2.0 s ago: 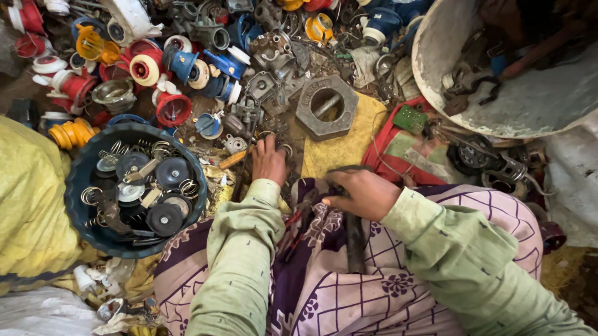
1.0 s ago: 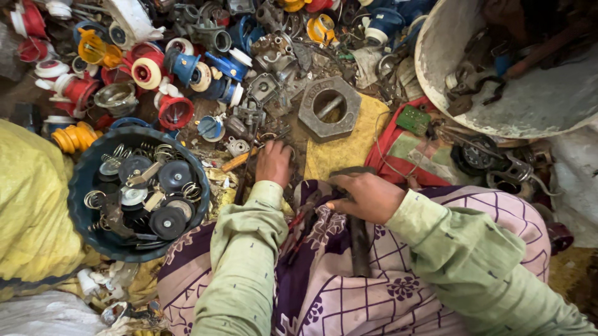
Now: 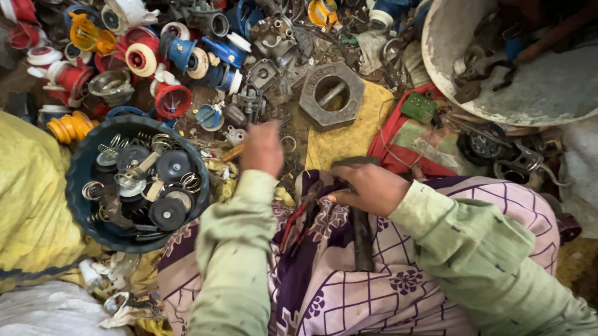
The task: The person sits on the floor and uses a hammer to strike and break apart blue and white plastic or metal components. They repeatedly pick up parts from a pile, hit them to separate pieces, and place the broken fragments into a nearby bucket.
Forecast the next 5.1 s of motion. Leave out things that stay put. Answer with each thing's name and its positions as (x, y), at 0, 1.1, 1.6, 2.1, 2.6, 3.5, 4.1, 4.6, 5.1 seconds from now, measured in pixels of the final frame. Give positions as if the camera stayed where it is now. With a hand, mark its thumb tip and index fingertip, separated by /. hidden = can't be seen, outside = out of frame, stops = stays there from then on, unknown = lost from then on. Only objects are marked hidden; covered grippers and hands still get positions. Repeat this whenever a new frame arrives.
hammer: (361, 217) (359, 215) (359, 201) stops
blue and white gas regulator body: (387, 10) (387, 10) (387, 10) (387, 17) (388, 23) (388, 63) (361, 76) (295, 194) (297, 168)
left hand: (272, 139)/(276, 123) (153, 178)/(137, 169) (240, 150)/(243, 144) (262, 156)/(266, 150) (269, 154)/(272, 150) (272, 149)/(276, 145) (283, 144)/(281, 135) (316, 199)/(313, 163) (294, 186)/(291, 164)
right hand: (333, 200)/(334, 172) (320, 197)/(324, 178) (343, 155)/(342, 126) (368, 28)/outside (377, 33)/(395, 1) (389, 73)/(395, 40) (372, 79)/(382, 68) (298, 168)/(307, 166) (311, 185)/(311, 173)

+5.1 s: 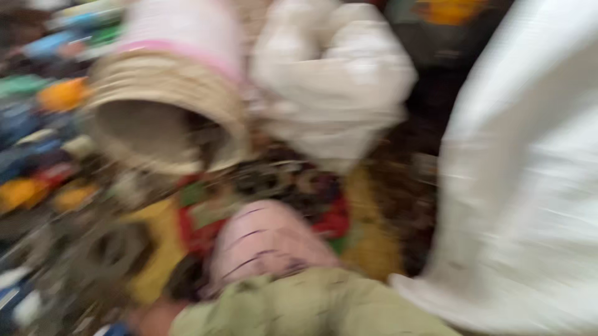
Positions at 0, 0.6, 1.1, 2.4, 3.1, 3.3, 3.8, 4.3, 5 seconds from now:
hammer: (186, 301) (186, 301) (186, 301) (186, 301) (186, 301) (225, 269) (217, 257) (202, 261) (143, 253)
blue and white gas regulator body: (116, 330) outside outside outside (109, 323) (75, 316) (113, 260) (106, 265) (108, 269)
left hand: (159, 328)/(143, 313) outside/(89, 322) outside/(132, 320) outside/(142, 317) (138, 326)/(144, 305) (141, 290)/(114, 294) (156, 252)/(125, 250) (155, 257)/(128, 261) (153, 263)/(126, 264)
right hand: (158, 321)/(155, 308) (138, 273)/(140, 266) (136, 284)/(135, 284) (150, 290)/(157, 287) (175, 270)/(186, 261) (222, 263)/(231, 241) (220, 266)/(232, 248) (208, 260)/(211, 253) (169, 248)/(186, 253)

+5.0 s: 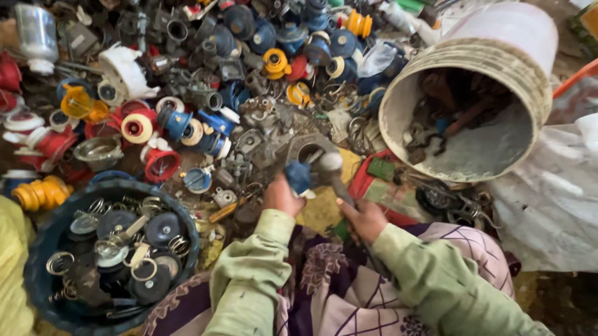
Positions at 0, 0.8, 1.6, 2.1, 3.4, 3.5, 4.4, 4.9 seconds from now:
hammer: (344, 194) (373, 189) (449, 170) (395, 169) (365, 176) (380, 174) (369, 183) (328, 192)
blue and white gas regulator body: (298, 178) (299, 177) (301, 177) (297, 176) (300, 179) (299, 180) (298, 178) (285, 192)
right hand: (339, 201)/(342, 215) (370, 202)/(366, 219) (389, 196)/(378, 203) (385, 192)/(372, 212) (363, 186)/(359, 209) (373, 183)/(367, 204) (363, 187)/(357, 204) (323, 201)/(341, 216)

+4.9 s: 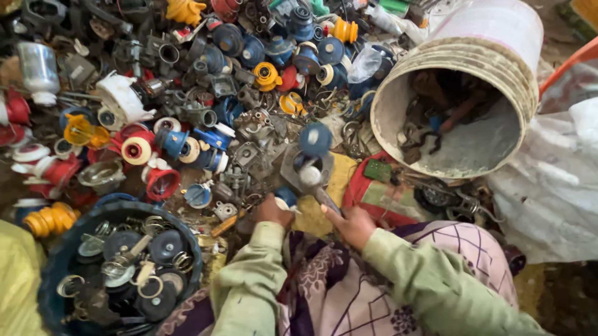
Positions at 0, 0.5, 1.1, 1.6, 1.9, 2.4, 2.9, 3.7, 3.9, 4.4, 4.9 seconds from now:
hammer: (325, 198) (333, 236) (327, 270) stops
blue and white gas regulator body: (286, 200) (249, 187) (245, 216) (270, 220) (269, 220) (267, 218) (268, 217) (271, 219) (275, 220) (276, 215) (273, 220)
round blue regulator cap with black diaphragm: (315, 139) (315, 139) (315, 139) (315, 139) (315, 139) (315, 139) (315, 139) (315, 139) (281, 120) (232, 152) (335, 249)
left hand: (296, 210)/(278, 194) (272, 205)/(248, 178) (262, 234)/(244, 206) (281, 239)/(266, 208) (280, 239)/(264, 208) (276, 235)/(258, 208) (277, 233)/(259, 208) (280, 234)/(263, 208) (283, 235)/(266, 210) (281, 232)/(267, 206) (267, 223)/(256, 208)
right hand: (323, 207)/(342, 219) (326, 252)/(340, 237) (331, 180)/(332, 165) (313, 178)/(318, 170) (311, 178)/(321, 168) (320, 163)/(325, 152) (329, 179)/(310, 175) (336, 144)/(335, 141) (342, 133)/(342, 109) (361, 116)/(345, 120) (350, 186)/(332, 188)

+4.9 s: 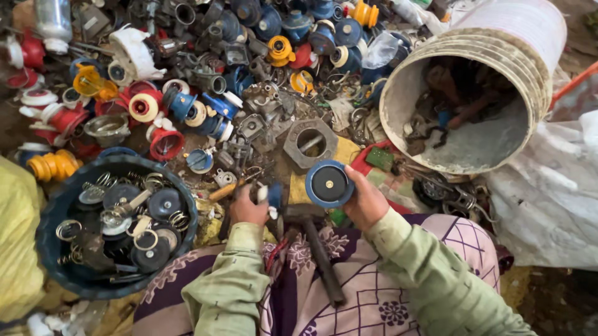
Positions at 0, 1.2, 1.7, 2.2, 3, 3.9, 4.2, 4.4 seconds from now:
hammer: (318, 247) (318, 247) (318, 247) (318, 247) (318, 247) (317, 254) (324, 236) (333, 231)
round blue regulator cap with black diaphragm: (329, 184) (308, 188) (308, 198) (309, 202) (296, 190) (295, 160) (293, 156) (290, 166)
left hand: (264, 198)/(254, 183) (298, 196)/(301, 194) (302, 200)/(297, 200) (303, 201)/(297, 202) (288, 191)/(293, 190) (298, 182)/(288, 148) (289, 167)/(282, 153) (278, 161)/(283, 164)
right hand: (350, 168)/(332, 169) (332, 178)/(313, 178) (315, 199)/(312, 191) (316, 200)/(314, 194) (318, 198)/(319, 202) (306, 243)/(304, 243) (307, 234)/(298, 235) (325, 230)/(315, 227)

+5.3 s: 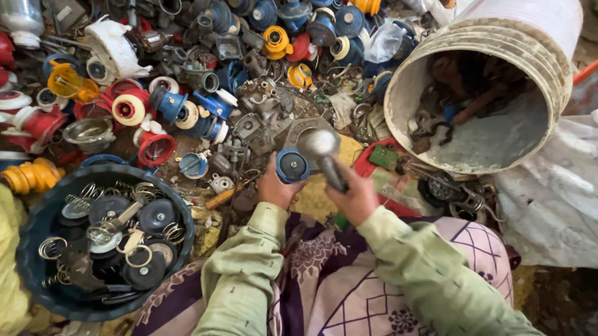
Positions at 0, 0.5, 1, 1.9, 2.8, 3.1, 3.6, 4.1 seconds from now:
hammer: (333, 173) (324, 168) (319, 170) (339, 161) (321, 165) (340, 165) (324, 164) (341, 159)
left hand: (306, 182)/(277, 153) (308, 181)/(281, 153) (299, 177)/(284, 164) (306, 180)/(275, 150) (306, 178)/(282, 154) (304, 176)/(267, 147) (304, 179)/(284, 152) (299, 180)/(274, 145)
right hand: (328, 185)/(334, 155) (316, 181)/(325, 152) (316, 181)/(321, 151) (331, 175)/(343, 150) (315, 174)/(323, 147) (331, 179)/(342, 154) (319, 176)/(327, 150) (332, 171)/(341, 145)

